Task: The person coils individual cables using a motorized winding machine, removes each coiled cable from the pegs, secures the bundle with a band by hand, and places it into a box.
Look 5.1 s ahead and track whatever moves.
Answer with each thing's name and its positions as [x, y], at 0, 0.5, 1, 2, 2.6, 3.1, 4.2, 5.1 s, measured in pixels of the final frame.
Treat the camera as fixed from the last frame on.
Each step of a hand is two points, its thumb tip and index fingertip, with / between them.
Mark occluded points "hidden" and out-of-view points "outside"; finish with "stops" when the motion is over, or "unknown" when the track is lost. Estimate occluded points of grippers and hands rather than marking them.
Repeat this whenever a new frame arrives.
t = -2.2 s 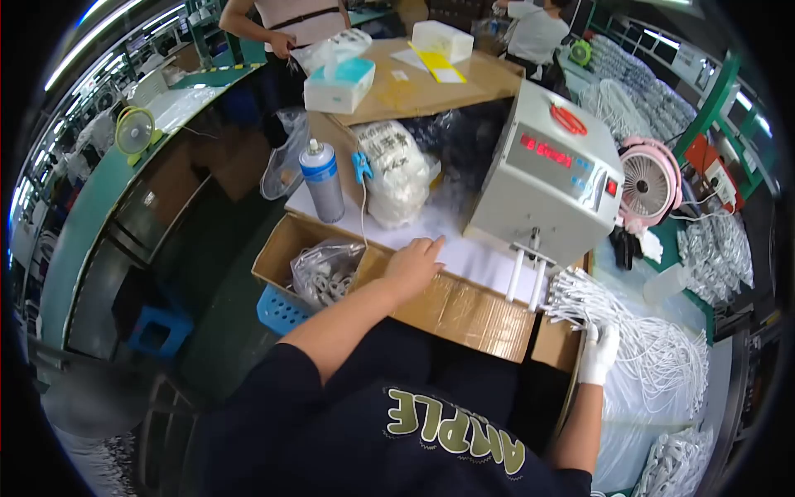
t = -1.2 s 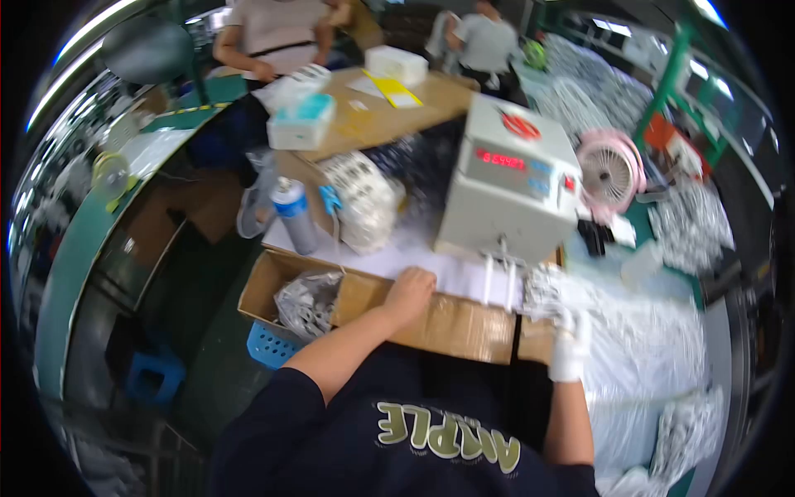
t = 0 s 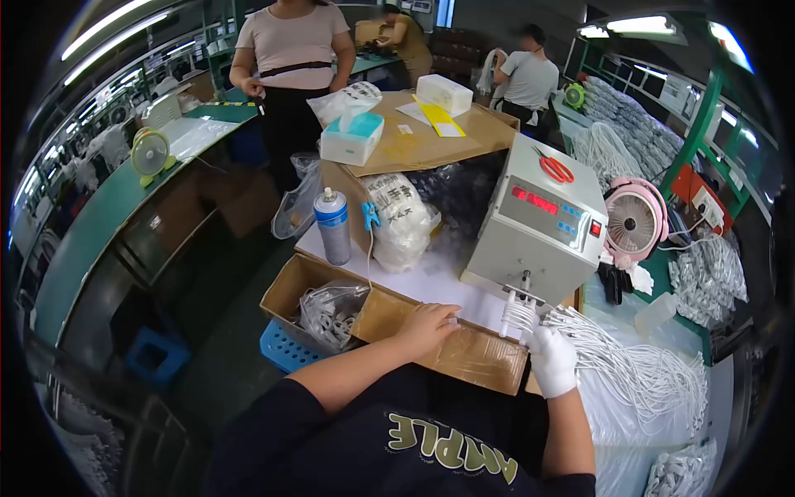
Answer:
white cable: [520, 317] [512, 337] [502, 359] [481, 374] [478, 376] [474, 388] [470, 382] [465, 383]
small clear band: [452, 319] [492, 329] [537, 338] hidden hidden hidden hidden hidden
left hand: [454, 326]/[455, 309] [546, 322]/[544, 312] [535, 347]/[534, 342] [480, 378]/[486, 363] [475, 384]/[481, 370] [472, 394]/[481, 378] [473, 378]/[473, 372] [474, 381]/[479, 382]
right hand: [531, 338]/[537, 337] [522, 313]/[522, 302] [516, 343]/[510, 336] [468, 379]/[478, 373] [461, 383]/[474, 376] [458, 394]/[469, 383] [460, 393]/[476, 380] [479, 380]/[477, 366]

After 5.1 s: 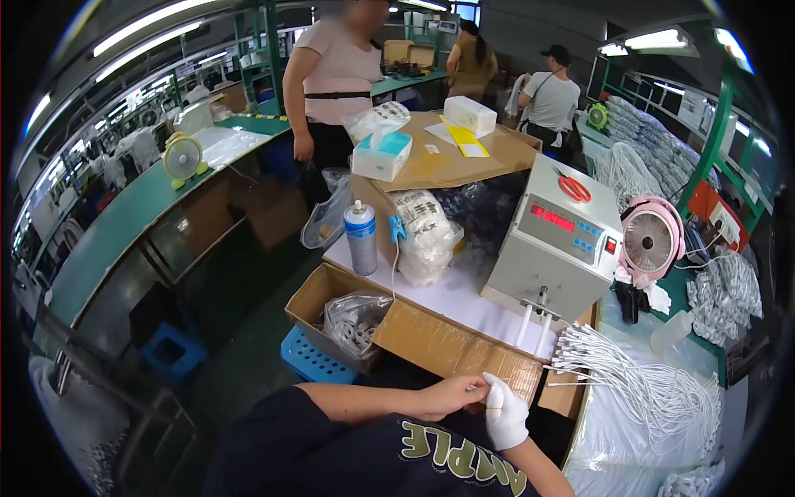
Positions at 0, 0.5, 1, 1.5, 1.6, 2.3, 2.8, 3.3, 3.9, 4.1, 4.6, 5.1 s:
white cable: hidden [562, 384] [583, 373] [583, 371] [583, 370] [532, 357] [554, 320] [538, 336] [528, 357] [524, 366] [515, 384] [493, 390]
small clear band: hidden hidden hidden hidden hidden [454, 315] [458, 336] [468, 330] hidden hidden hidden hidden
left hand: [488, 390]/[492, 392] [362, 323]/[359, 305] [358, 295]/[361, 294] [454, 296]/[457, 285] [460, 292]/[461, 280] [452, 318]/[456, 306] [456, 341]/[462, 327] [466, 335]/[471, 321] [562, 325]/[564, 315] [557, 343]/[556, 338] [517, 380]/[527, 374] [494, 388]/[505, 376]
right hand: [493, 388]/[491, 375] [579, 376]/[588, 375] [587, 369]/[589, 368] [582, 367]/[586, 369] [582, 366]/[586, 367] [554, 366]/[555, 360] [564, 329]/[568, 333] [554, 345]/[559, 349] [543, 320]/[530, 307] [535, 331]/[526, 320] [506, 384]/[514, 378] [480, 390]/[488, 381]

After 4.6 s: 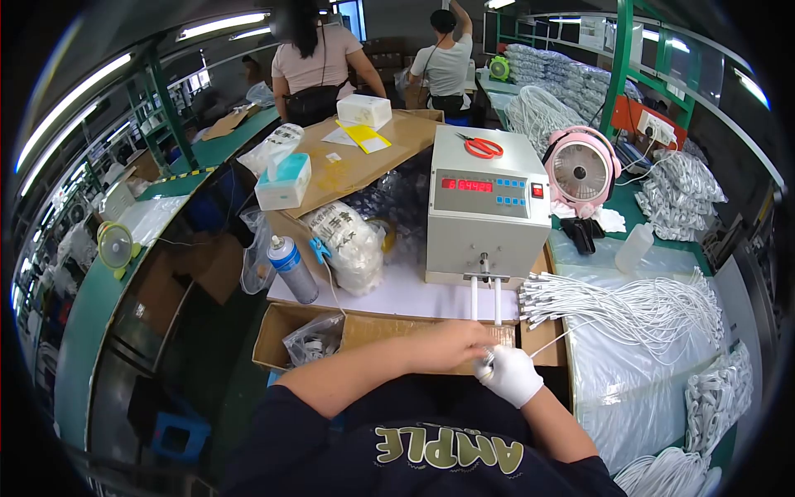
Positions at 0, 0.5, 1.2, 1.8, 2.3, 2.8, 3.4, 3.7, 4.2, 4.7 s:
white cable: [486, 358] [468, 370] [464, 369] [463, 389] [442, 367] hidden hidden hidden hidden hidden
small clear band: hidden hidden hidden hidden hidden hidden hidden [405, 287] [404, 300] [404, 313]
left hand: [484, 356]/[492, 346] [465, 370]/[472, 354] [458, 374]/[465, 358] [461, 385]/[468, 371] [455, 365]/[459, 366] [328, 342]/[327, 330] [419, 284]/[423, 270] [408, 309]/[408, 297] [399, 318]/[402, 302] [398, 319]/[401, 304]
right hand: [477, 361]/[483, 353] [454, 375]/[459, 364] [447, 376]/[453, 370] [444, 389]/[448, 390] [457, 367]/[457, 349] [552, 357]/[553, 344] [550, 344]/[557, 330] [554, 336]/[561, 333] stops

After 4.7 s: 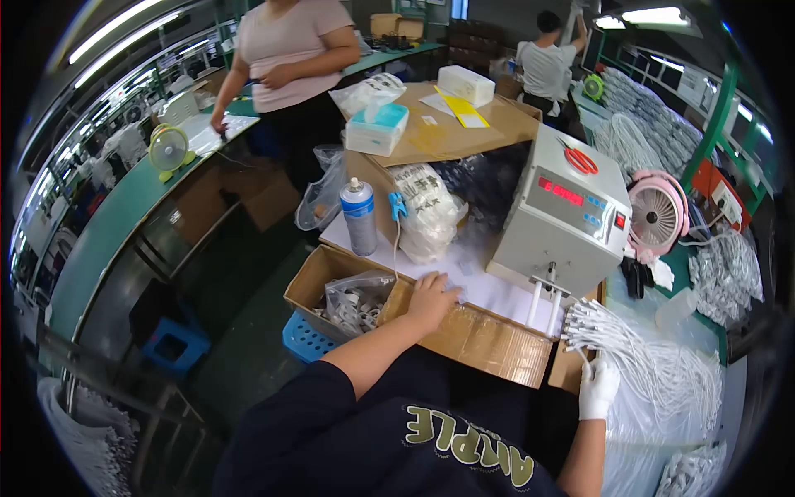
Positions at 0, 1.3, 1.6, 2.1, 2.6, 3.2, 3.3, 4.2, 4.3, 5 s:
white cable: [584, 359] [549, 309] [537, 306] [544, 345] [530, 363] [512, 373] [507, 370] hidden hidden hidden
white cable: hidden hidden hidden hidden hidden hidden hidden hidden [607, 333] [561, 299]
small clear band: [457, 296] [480, 295] [541, 285] [555, 337] hidden hidden hidden hidden hidden hidden
left hand: [450, 299]/[457, 286] [479, 297]/[482, 282] [536, 291]/[541, 277] [548, 336]/[556, 335] [523, 365]/[539, 354] [508, 375]/[522, 365] [507, 372]/[519, 361] [425, 301]/[426, 293] [449, 297]/[450, 283] [465, 299]/[470, 283]
right hand: [589, 365]/[594, 366] [567, 333]/[566, 332] [543, 311]/[535, 302] [536, 349]/[531, 337] [524, 365]/[528, 355] [500, 379]/[505, 374] [499, 376]/[507, 369] [599, 335]/[602, 335] [592, 335]/[595, 334] [573, 314]/[577, 316]

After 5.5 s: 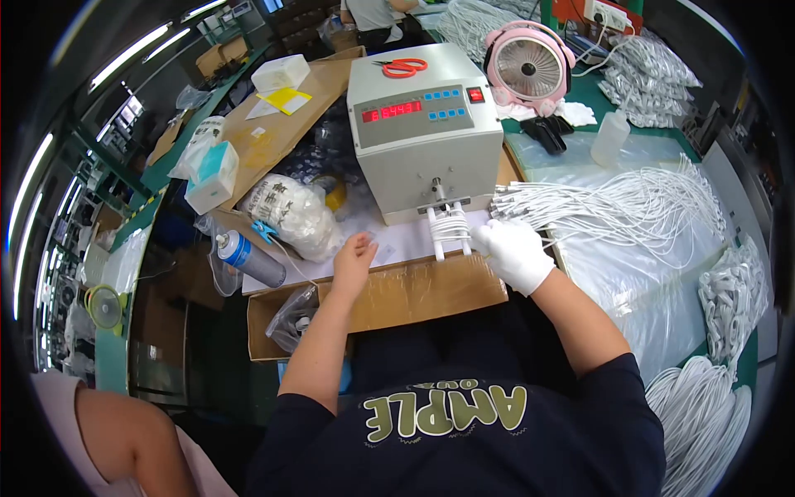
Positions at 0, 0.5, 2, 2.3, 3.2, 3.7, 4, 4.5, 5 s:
white cable: [450, 227] [457, 238] [460, 297] [455, 313] hidden hidden hidden hidden hidden
white cable: hidden hidden hidden hidden [535, 223] [469, 221] [463, 210] [449, 227] [453, 260]
small clear band: [371, 244] [473, 213] hidden hidden hidden hidden hidden hidden hidden
left hand: [376, 244]/[370, 235] [473, 223]/[470, 208] [459, 316]/[455, 297] [452, 325]/[451, 311] [326, 301]/[324, 294] [381, 277]/[382, 259] [378, 267]/[373, 254] [388, 251]/[381, 237] [478, 208]/[470, 199]
right hand: [482, 245]/[480, 238] [455, 219]/[440, 212] [446, 310]/[448, 300] [447, 322]/[445, 306] [531, 218]/[533, 217] [486, 220]/[493, 219] [488, 217]/[495, 216] [474, 242]/[477, 238] [451, 213]/[431, 204]

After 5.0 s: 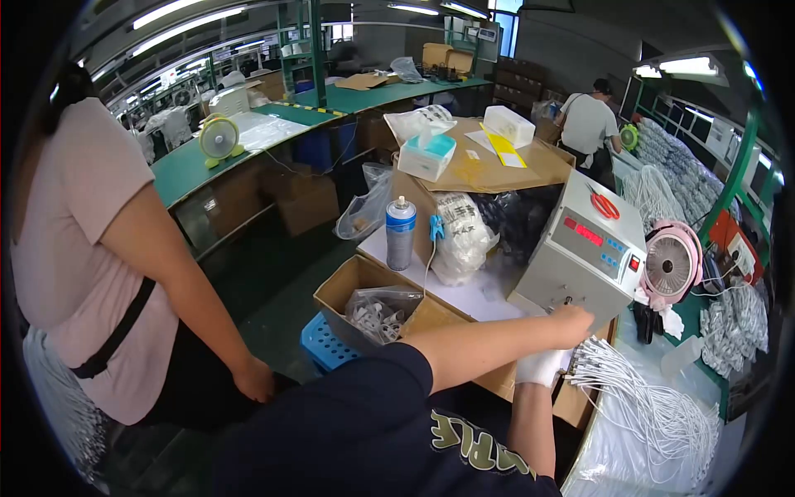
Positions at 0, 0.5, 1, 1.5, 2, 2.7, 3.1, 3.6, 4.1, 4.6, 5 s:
white cable: [546, 358] [531, 382] [515, 404] [504, 404] [501, 402] [513, 394] [509, 395] [509, 399] [499, 375] hidden hidden
white cable: hidden hidden hidden hidden hidden hidden hidden hidden hidden [604, 386] [574, 342]
left hand: [585, 337]/[583, 327] [548, 371]/[552, 369] [513, 405]/[523, 398] [500, 405]/[510, 393] [503, 403]/[507, 389] [512, 402]/[522, 387] [506, 403]/[512, 391] [507, 398]/[517, 385] [491, 366]/[497, 361] [476, 311]/[477, 296] [482, 330]/[490, 314]
right hand: [563, 328]/[555, 312] [535, 379]/[532, 373] [504, 402]/[512, 398] [488, 405]/[496, 396] [487, 400]/[496, 395] [496, 397]/[506, 390] [493, 402]/[501, 399] [505, 399]/[513, 393] [547, 384]/[544, 376] [600, 382]/[596, 377] [582, 350]/[585, 351]

